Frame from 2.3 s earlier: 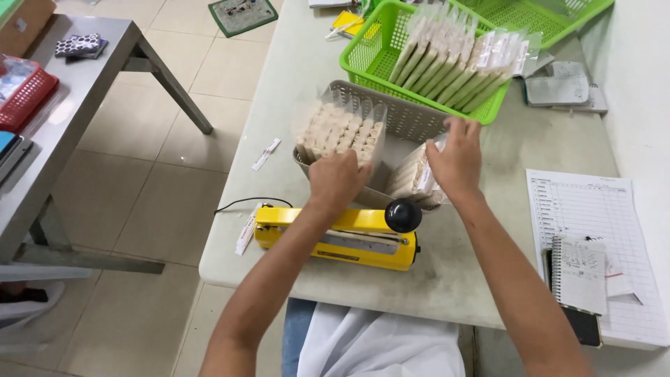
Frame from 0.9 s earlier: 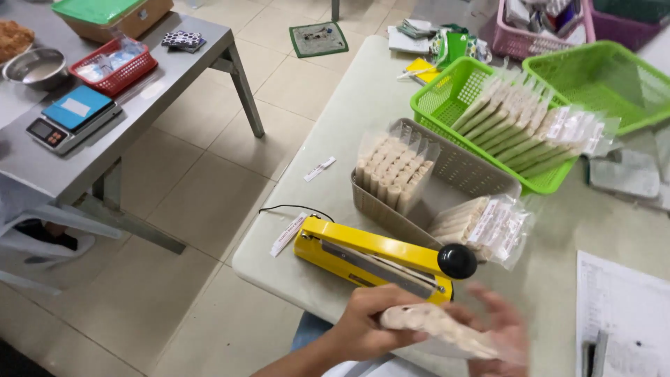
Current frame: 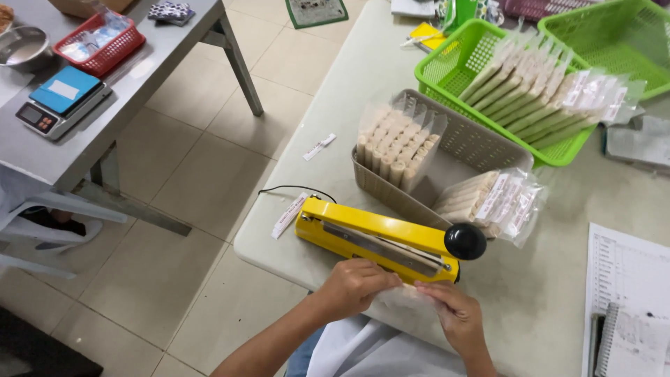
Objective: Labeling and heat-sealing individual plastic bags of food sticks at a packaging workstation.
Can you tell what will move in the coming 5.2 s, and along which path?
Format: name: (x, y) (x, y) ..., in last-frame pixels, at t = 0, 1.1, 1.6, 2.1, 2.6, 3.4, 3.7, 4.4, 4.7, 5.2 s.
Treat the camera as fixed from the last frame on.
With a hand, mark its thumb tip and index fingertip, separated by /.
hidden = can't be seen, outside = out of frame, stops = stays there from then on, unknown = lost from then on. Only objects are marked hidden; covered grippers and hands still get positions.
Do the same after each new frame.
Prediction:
clear bag of food sticks: (406, 297) (415, 311) (391, 303) (373, 285) (372, 283) (370, 283) (371, 281) (393, 297) (400, 294) (398, 293)
left hand: (391, 282)/(399, 284) (383, 305)/(392, 252) (378, 308)/(384, 293) (364, 289)/(364, 271) (363, 283)/(364, 268) (359, 275)/(363, 266) (363, 280)/(365, 263) (375, 309)/(381, 282) (274, 228)/(277, 224) (293, 226)/(274, 237)
right hand: (426, 298)/(418, 289) (438, 307)/(428, 298) (432, 259)/(435, 246) (464, 243)/(464, 233) (434, 234)/(446, 258) (445, 240)/(445, 256) (445, 235)/(445, 246) (418, 300)/(414, 294) (424, 310)/(425, 298) (424, 310)/(421, 298)

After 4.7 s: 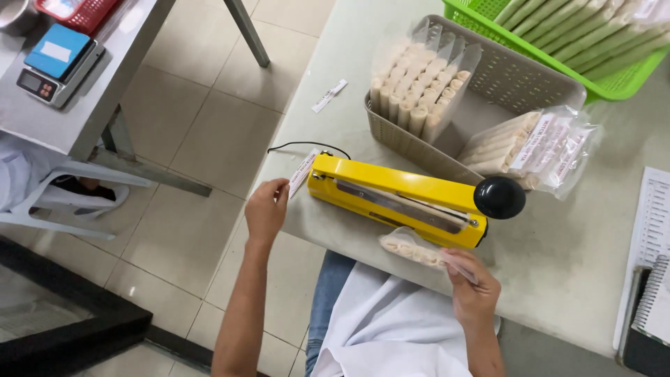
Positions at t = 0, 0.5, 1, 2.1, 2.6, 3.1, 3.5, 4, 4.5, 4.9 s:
clear bag of food sticks: (421, 252) (420, 252) (420, 253) (419, 243) (419, 243) (418, 248) (430, 260) (448, 266) (434, 259) (438, 262)
white printed label strip: (301, 174) (295, 172) (296, 181) (286, 178) (275, 177) (286, 196) (414, 245) (458, 264) (435, 256) (436, 259)
small pile of white label strips: (300, 176) (295, 175) (296, 193) stops
left hand: (286, 188)/(288, 184) (305, 184)/(287, 197) (271, 190)/(305, 183) (284, 189)/(285, 176) (276, 170)/(277, 164) (310, 186)/(312, 185) (419, 246)/(426, 253) (443, 270)/(453, 260) (424, 252)/(428, 251) (418, 252)/(421, 249)
right hand: (448, 268)/(448, 256) (448, 268)/(444, 256) (448, 269)/(444, 257) (444, 253)/(439, 246) (443, 252)/(438, 245) (444, 261)/(438, 252) (447, 267)/(434, 255) (454, 274)/(438, 250) (463, 264)/(444, 252) (470, 264)/(448, 254)

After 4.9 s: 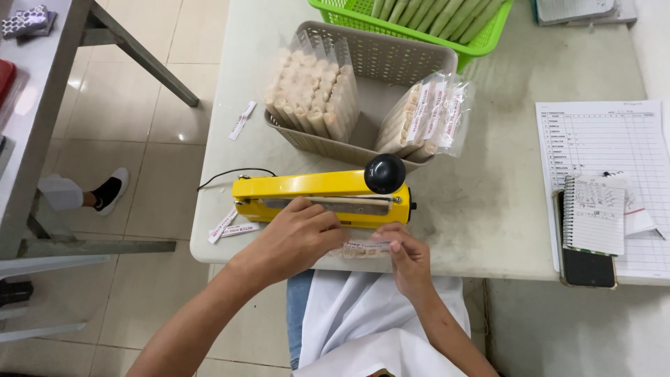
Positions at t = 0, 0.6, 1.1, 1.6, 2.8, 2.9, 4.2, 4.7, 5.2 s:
clear bag of food sticks: (364, 248) (356, 246) (341, 253) (338, 253) (336, 255) (336, 255) (307, 282) (396, 69) (399, 102)
white printed label strip: (364, 245) (355, 242) (336, 202) (333, 203) (333, 204) (333, 203) (313, 269) (428, 34) (414, 92)
left hand: (342, 245)/(343, 241) (355, 262)/(352, 234) (326, 230)/(330, 228) (323, 223)/(326, 224) (324, 230)/(326, 224) (323, 232)/(326, 226) (280, 307)/(283, 279) (309, 168)/(277, 117) (348, 118)/(322, 107)
right hand: (394, 241)/(375, 237) (402, 233)/(383, 237) (396, 174)/(397, 184) (364, 167)/(382, 184) (382, 170)/(389, 190) (382, 170)/(388, 191) (349, 320)/(329, 252) (434, 27)/(435, 42) (417, 112)/(430, 89)

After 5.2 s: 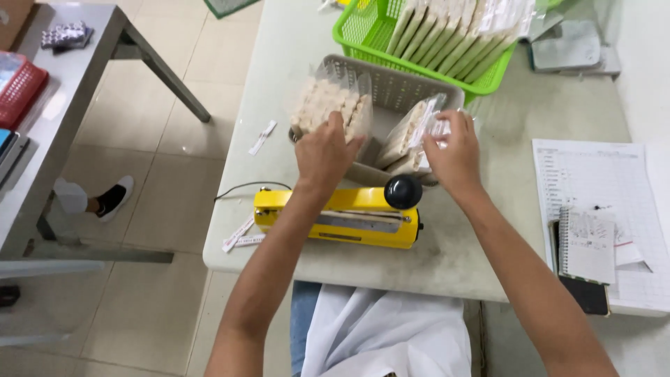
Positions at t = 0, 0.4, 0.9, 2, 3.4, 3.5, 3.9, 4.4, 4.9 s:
clear bag of food sticks: (410, 131) (424, 125) stops
clear bag of food sticks: (360, 117) (370, 114) (471, 167) hidden (379, 120) (384, 121) (392, 118) (393, 131) (387, 138)
bunch of unlabeled bags of food sticks: (327, 105) (327, 105) (327, 105) (327, 105) (346, 136) (351, 138) (358, 137) (360, 150) (358, 163)
white printed label strip: (424, 124) (437, 117) stops
left hand: (363, 142)/(340, 131) (364, 122)/(366, 121) (344, 141)/(356, 159) (407, 93)/(396, 118) (314, 106)/(321, 102) (331, 106)/(330, 102) (343, 89)/(350, 109) (341, 94)/(360, 114) (349, 97)/(365, 116)
right hand: (426, 141)/(438, 122) (483, 157)/(488, 146) (497, 168)/(487, 144) (608, 198)/(579, 173) (384, 117)/(373, 139) (389, 118)/(378, 140) (410, 111)/(395, 132) (430, 143)/(413, 157) (428, 148)/(411, 161)

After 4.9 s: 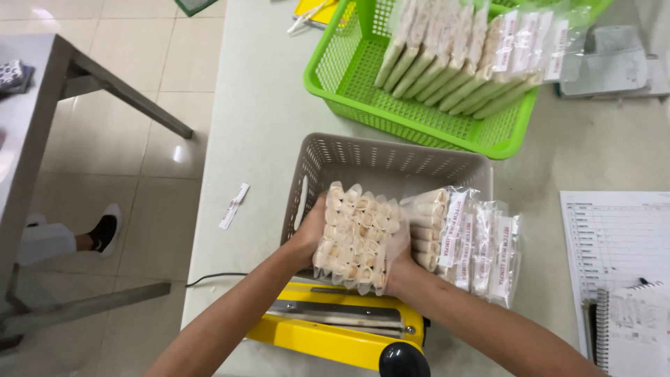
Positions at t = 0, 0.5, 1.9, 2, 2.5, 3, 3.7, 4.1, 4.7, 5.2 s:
clear bag of food sticks: (385, 243) (385, 244) (391, 250) (398, 256) (372, 251) (341, 246) (382, 235) (382, 251) outside outside
bunch of unlabeled bags of food sticks: (354, 239) (348, 238) (355, 248) (359, 252) (336, 252) (307, 252) (312, 256) stops
left hand: (333, 186)/(357, 195) (308, 196)/(336, 204) (331, 176)/(342, 195) (326, 180)/(334, 198) (258, 211)/(296, 204) (260, 218)/(294, 212) (193, 245)/(240, 223) (154, 332)/(218, 273) outside outside
right hand: (437, 205)/(417, 212) (437, 209)/(415, 215) (402, 170)/(377, 182) (399, 171)/(374, 183) unknown

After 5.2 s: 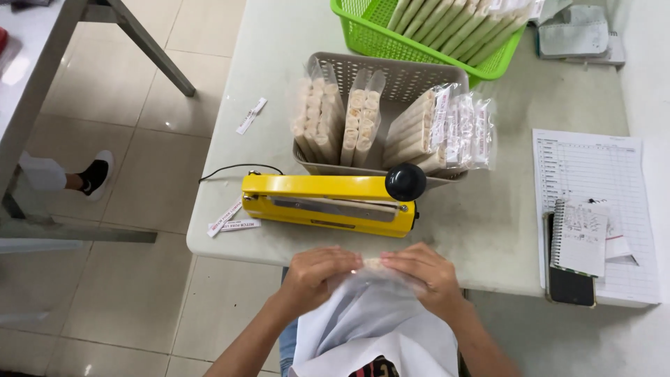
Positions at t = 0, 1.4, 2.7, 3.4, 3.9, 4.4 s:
clear bag of food sticks: (372, 272) (338, 246) (332, 244) (330, 244) (329, 243) (339, 255)
left hand: (354, 270)/(360, 268) (325, 253)/(326, 230) (318, 250)/(320, 225) (318, 246)/(319, 223) (317, 243)/(320, 219) (325, 265)/(329, 228)
right hand: (390, 272)/(383, 262) (368, 189)/(364, 182) (379, 165)/(398, 193) (398, 179)/(401, 199) (396, 179)/(397, 197) (403, 223)/(404, 226)

